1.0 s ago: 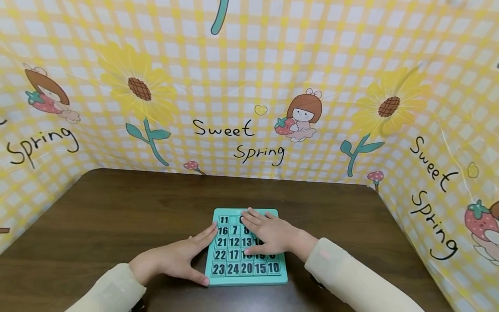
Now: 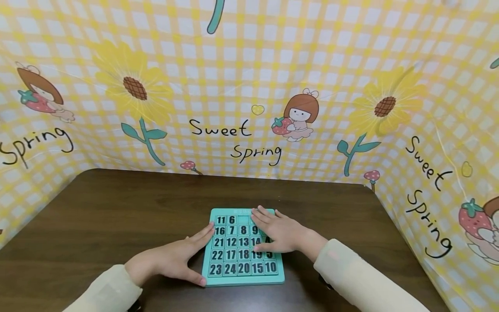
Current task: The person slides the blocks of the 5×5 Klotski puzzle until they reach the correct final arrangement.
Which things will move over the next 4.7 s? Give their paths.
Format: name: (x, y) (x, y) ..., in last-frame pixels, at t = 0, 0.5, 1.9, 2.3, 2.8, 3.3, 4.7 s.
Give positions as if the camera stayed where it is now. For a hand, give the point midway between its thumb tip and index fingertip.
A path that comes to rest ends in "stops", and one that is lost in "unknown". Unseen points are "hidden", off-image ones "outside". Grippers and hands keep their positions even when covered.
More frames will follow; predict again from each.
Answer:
teal number 3 tile: hidden hidden (267, 230) (267, 230) (267, 230) hidden (265, 220)

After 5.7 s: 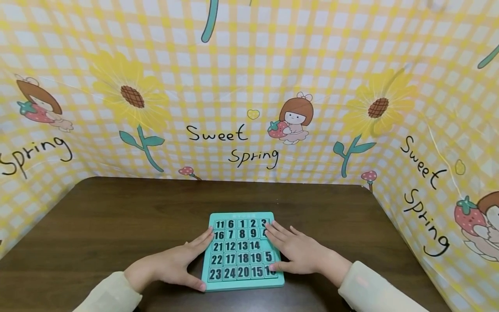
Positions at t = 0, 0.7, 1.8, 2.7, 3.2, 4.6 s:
teal number 5 tile: (268, 257) (268, 256) (266, 244) stops
teal number 10 tile: (269, 270) (269, 270) (269, 270) (269, 261) (268, 257) (268, 256)
teal number 15 tile: (257, 271) (257, 271) (257, 271) (257, 271) (257, 271) (269, 271)

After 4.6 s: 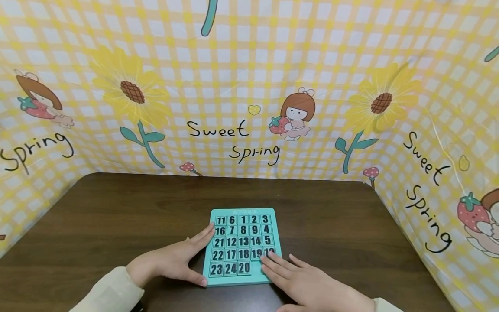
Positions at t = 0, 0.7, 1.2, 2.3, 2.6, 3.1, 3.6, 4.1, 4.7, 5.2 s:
teal number 20 tile: (244, 268) (250, 268) (257, 268) hidden hidden hidden hidden hidden hidden hidden
teal number 24 tile: (230, 269) (230, 269) (230, 269) (239, 269) (244, 268) hidden hidden hidden hidden hidden
teal number 23 tile: (216, 270) (216, 270) (216, 270) (216, 270) (216, 270) (216, 270) (223, 269) (230, 269) stops
right hand: (259, 283) (249, 286) (254, 284) (236, 286) (244, 285) (221, 285) unknown

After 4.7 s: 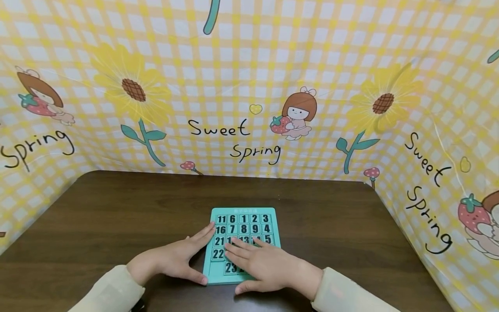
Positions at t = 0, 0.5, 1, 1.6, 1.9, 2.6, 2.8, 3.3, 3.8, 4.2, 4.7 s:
teal number 22 tile: (218, 254) (217, 256) (217, 268) stops
teal number 21 tile: (219, 241) (219, 241) (219, 241) (219, 241) (218, 244) (218, 253) stops
teal number 16 tile: (221, 230) (221, 230) (221, 230) (221, 230) (221, 230) (221, 230) (221, 230) (220, 234) (220, 238) stops
right hand: (221, 268) (214, 273) (215, 284) (215, 259) (214, 264) (216, 258) (216, 248) unknown

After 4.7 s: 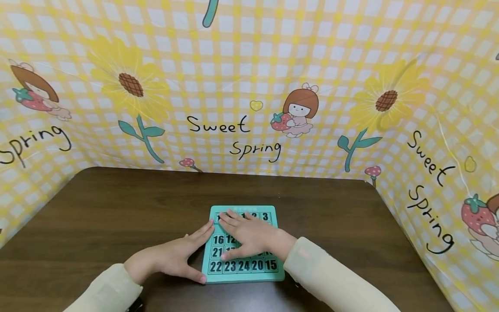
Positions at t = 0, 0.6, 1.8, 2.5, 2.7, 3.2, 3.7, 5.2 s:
teal number 6 tile: (232, 217) (232, 217) hidden (220, 217) stops
teal number 1 tile: (243, 216) (243, 216) hidden hidden hidden hidden (233, 217) (232, 217)

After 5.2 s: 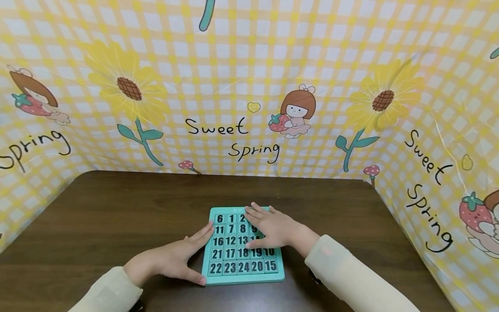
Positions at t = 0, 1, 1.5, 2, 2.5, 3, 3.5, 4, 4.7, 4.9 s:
teal number 4 tile: hidden (266, 229) (266, 229) (266, 227) (265, 223) (265, 218) stops
teal number 5 tile: hidden (267, 239) (267, 239) (267, 239) (267, 239) (267, 239) hidden hidden (266, 228) (266, 228)

